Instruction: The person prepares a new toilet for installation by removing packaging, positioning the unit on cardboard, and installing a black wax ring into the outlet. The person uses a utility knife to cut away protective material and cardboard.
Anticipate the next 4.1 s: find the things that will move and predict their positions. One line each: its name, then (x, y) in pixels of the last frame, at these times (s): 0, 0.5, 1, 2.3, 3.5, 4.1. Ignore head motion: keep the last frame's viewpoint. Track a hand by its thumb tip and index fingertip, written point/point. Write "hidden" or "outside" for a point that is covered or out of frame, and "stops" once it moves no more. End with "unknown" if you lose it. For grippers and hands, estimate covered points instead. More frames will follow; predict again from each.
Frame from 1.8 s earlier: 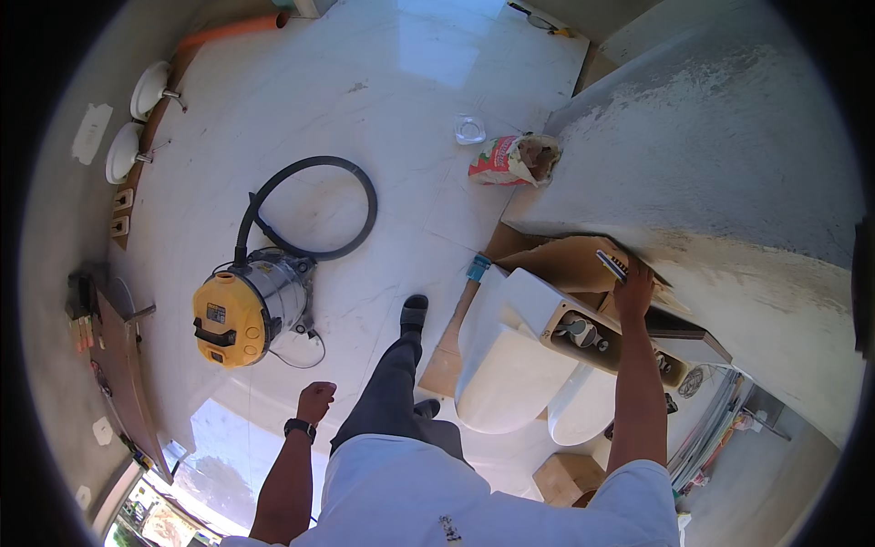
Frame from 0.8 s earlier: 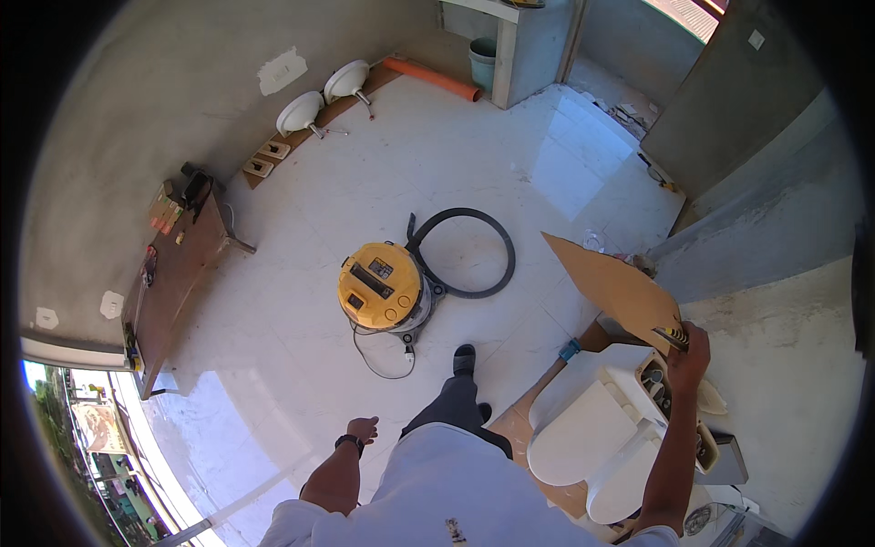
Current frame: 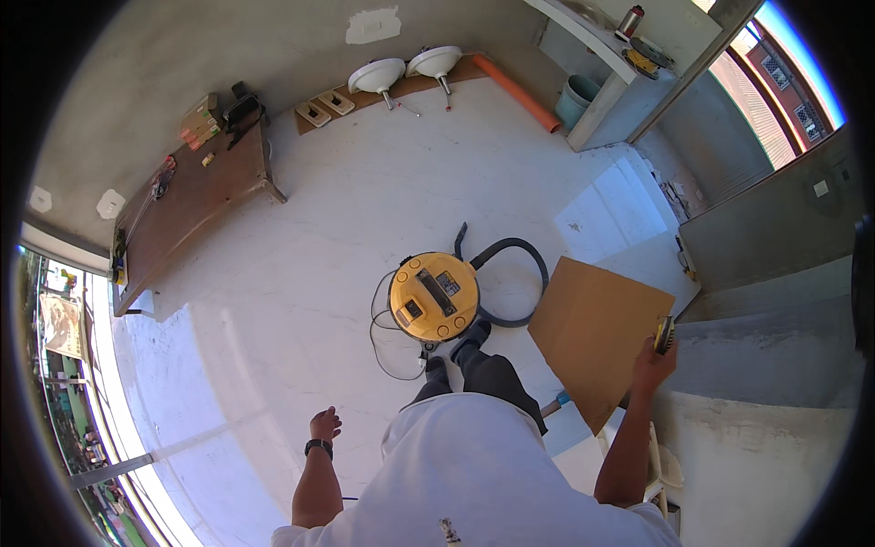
plain brown cardboard sheet: (595, 332) (563, 300) (576, 316) (611, 305) (607, 263) (605, 244)
yellow utility knife: (664, 335) (618, 303) (633, 313) (670, 298) (648, 266) (648, 253)
left hand: (332, 406)/(334, 410) (358, 452)/(352, 446) (325, 399)/(326, 402) (385, 347)/(384, 354) (406, 313)/(401, 322) (427, 318)/(423, 325)
right hand: (654, 336)/(662, 331) (611, 307)/(619, 299) (625, 317)/(636, 310) (665, 302)/(671, 295) (641, 270)/(646, 270) (641, 258)/(647, 254)

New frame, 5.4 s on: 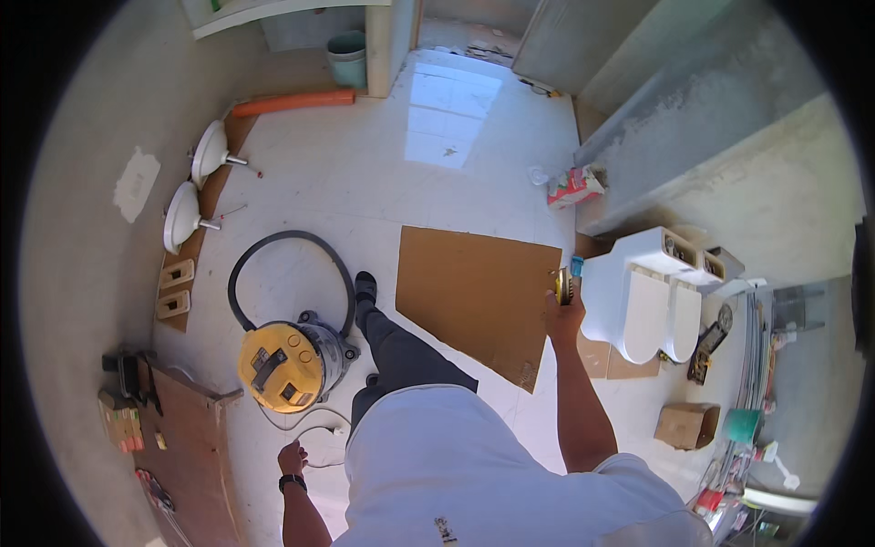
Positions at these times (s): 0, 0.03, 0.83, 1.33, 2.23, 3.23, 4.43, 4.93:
plain brown cardboard sheet: (479, 298) (481, 298) (644, 275) (678, 269) (632, 263) (681, 193) (711, 208) (676, 226)
yellow utility knife: (563, 286) (562, 292) (594, 306) (657, 283) (624, 340) (653, 363) (648, 346) (650, 367)
left hand: (297, 441)/(301, 446) (295, 431)/(299, 436) (480, 320)/(474, 334) (568, 313)/(555, 340) (544, 272)/(536, 263) (609, 198)/(611, 202) (649, 204)/(652, 207) (617, 216)/(620, 220)
right hand: (550, 285)/(558, 280) (551, 296)/(559, 290) (600, 318)/(603, 305) (650, 287)/(651, 290) (624, 352)/(623, 350) (645, 366)/(647, 372) (642, 345)/(642, 354) (647, 360)/(643, 373)

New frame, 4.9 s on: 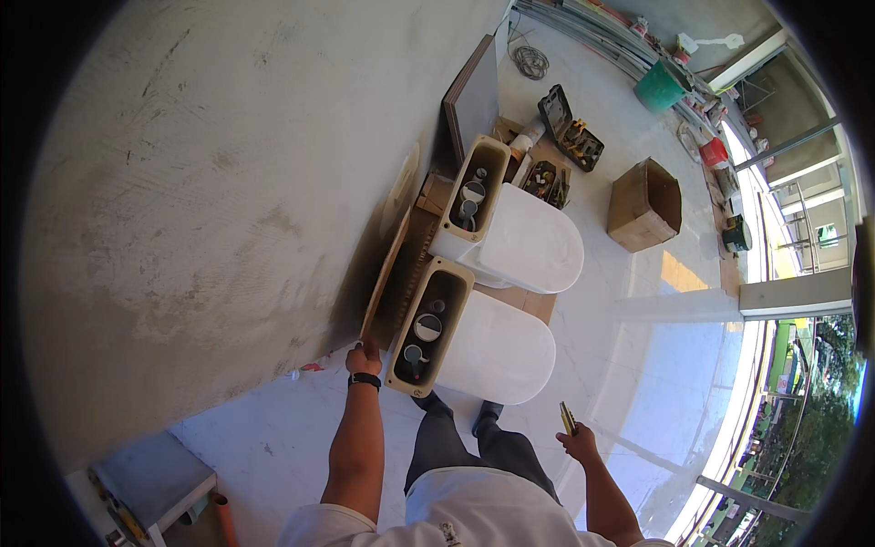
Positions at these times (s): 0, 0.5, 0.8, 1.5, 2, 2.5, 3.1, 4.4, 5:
plain brown cardboard sheet: (387, 273) (358, 261) stops
yellow utility knife: (567, 420) (558, 438) (542, 426) (538, 427) (545, 427) (542, 426) (542, 409) (699, 351) (734, 284)
brown cardboard sheet with a perforated edge: (410, 273) (415, 279) (417, 270) (381, 287) (385, 287) (382, 286) (368, 277) hidden hidden
left hand: (353, 342)/(359, 335) (394, 322)/(392, 313) (396, 310)/(399, 312) (368, 329)/(359, 324) (366, 325)/(354, 324) (365, 323)/(355, 322) (359, 410)/(358, 418) (816, 253)/(818, 245) (804, 187)/(801, 200)
right hand: (557, 435)/(568, 433) (546, 453)/(559, 450) (533, 439)/(548, 433) (528, 441)/(542, 437) (536, 439)/(549, 436) (532, 440)/(546, 434) (536, 424)/(547, 418) (692, 350)/(692, 355) (730, 286)/(732, 290)

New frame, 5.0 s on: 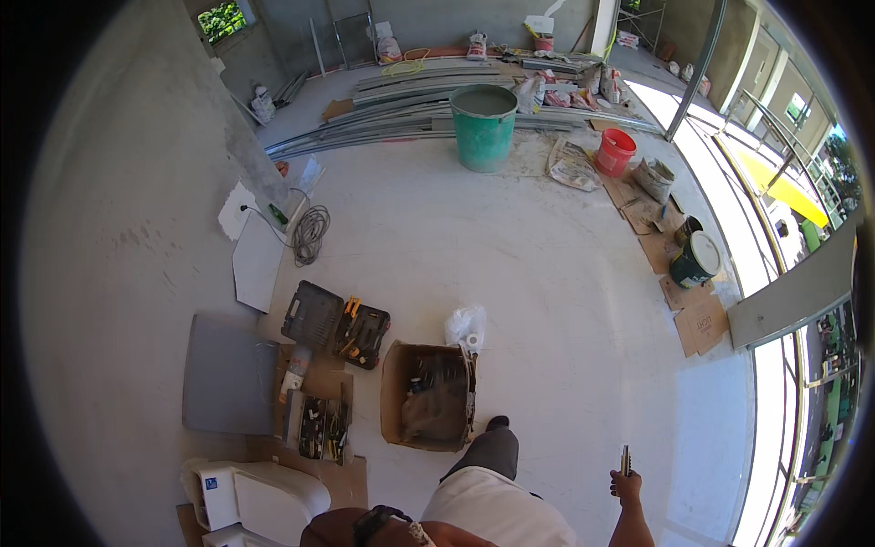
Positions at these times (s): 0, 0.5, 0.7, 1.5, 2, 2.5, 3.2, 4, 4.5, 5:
yellow utility knife: (626, 461) (618, 295) (590, 243) (422, 112) (396, 102) (337, 95) (335, 129) (330, 107) (306, 79) (305, 101)
flattened carton with white and teal print: (339, 109) (339, 109) (339, 109) (339, 109) (339, 109) (339, 109) (343, 112) (333, 106) (296, 89) (293, 111)
left hand: outside (427, 106)/(478, 97) (408, 62)/(393, 59) (366, 215)/(375, 225) (302, 113)/(297, 120) (295, 117)/(290, 123) (290, 135)/(285, 136) (293, 133)/(289, 136) (300, 115)/(296, 120) (328, 130)/(332, 141)
right hand: (612, 472)/(618, 475) (612, 307)/(617, 309) (588, 257)/(594, 257) (420, 118)/(427, 117) (393, 105)/(397, 106) (336, 96)/(341, 97) (335, 130)/(339, 129) (331, 107)/(333, 105) (308, 77)/(303, 77) (308, 100)/(308, 100)

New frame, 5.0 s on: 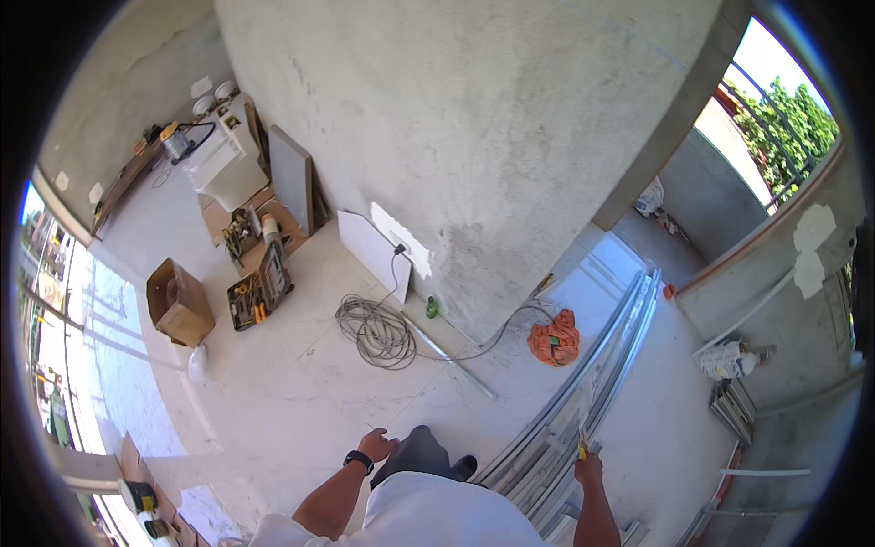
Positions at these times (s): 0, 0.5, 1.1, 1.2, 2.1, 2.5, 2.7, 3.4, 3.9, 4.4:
yellow utility knife: (582, 451) (404, 376) (224, 269) (203, 258) (131, 233) (130, 206) (135, 201) (147, 189) (163, 161) (190, 132)
flattened carton with white and teal print: (587, 417) (423, 404) (220, 266) (193, 249) (126, 256) (124, 232) (132, 226) (149, 205) (167, 175) (193, 144)
left hand: (399, 441)/(384, 432) (263, 493)/(266, 499) (239, 474)/(245, 477) (238, 466)/(242, 469) (122, 403)/(127, 409) (111, 346)/(114, 353) (106, 326)/(108, 333) (112, 248)/(113, 252) (125, 228)/(126, 230) (142, 166)/(142, 169)
right hand: (576, 458)/(584, 457) (397, 391)/(409, 386) (202, 277)/(210, 273) (182, 265)/(189, 261) (112, 238)/(115, 236) (112, 213)/(115, 213) (121, 205)/(123, 205) (137, 187)/(141, 189) (155, 159)/(159, 159) (182, 129)/(186, 127)

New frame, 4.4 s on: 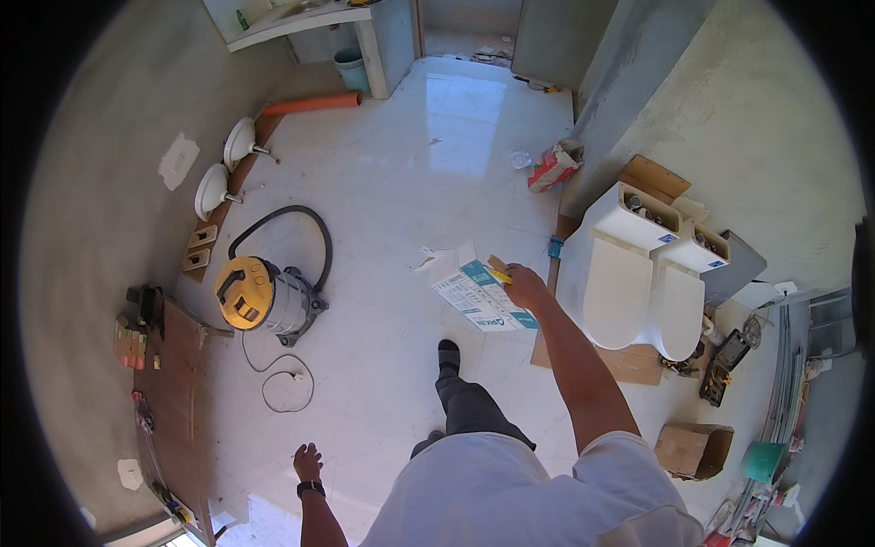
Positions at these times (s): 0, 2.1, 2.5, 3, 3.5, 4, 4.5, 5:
yellow utility knife: (500, 275) (578, 365) (573, 359) (550, 381) (560, 359) (561, 338) (561, 338) hidden
flattened carton with white and teal print: (479, 291) (488, 250) stops
white one-piece toilet: (618, 271) (618, 271) (618, 271) (618, 271) (600, 282) (613, 277) (600, 271) (592, 265)
left hand: (311, 444)/(305, 442) (581, 98)/(676, 169) (573, 63)/(669, 143) (623, 220)/(630, 205) (635, 216)/(643, 201) (625, 219)/(627, 206) (597, 213)/(595, 202) (579, 211)/(573, 202)
right hand: (505, 284)/(507, 271) (569, 359)/(564, 380) (575, 349)/(557, 362) (552, 370)/(547, 373) (601, 373)/(600, 375) (618, 340)/(612, 354) (601, 338)/(601, 352) (591, 337)/(599, 349)

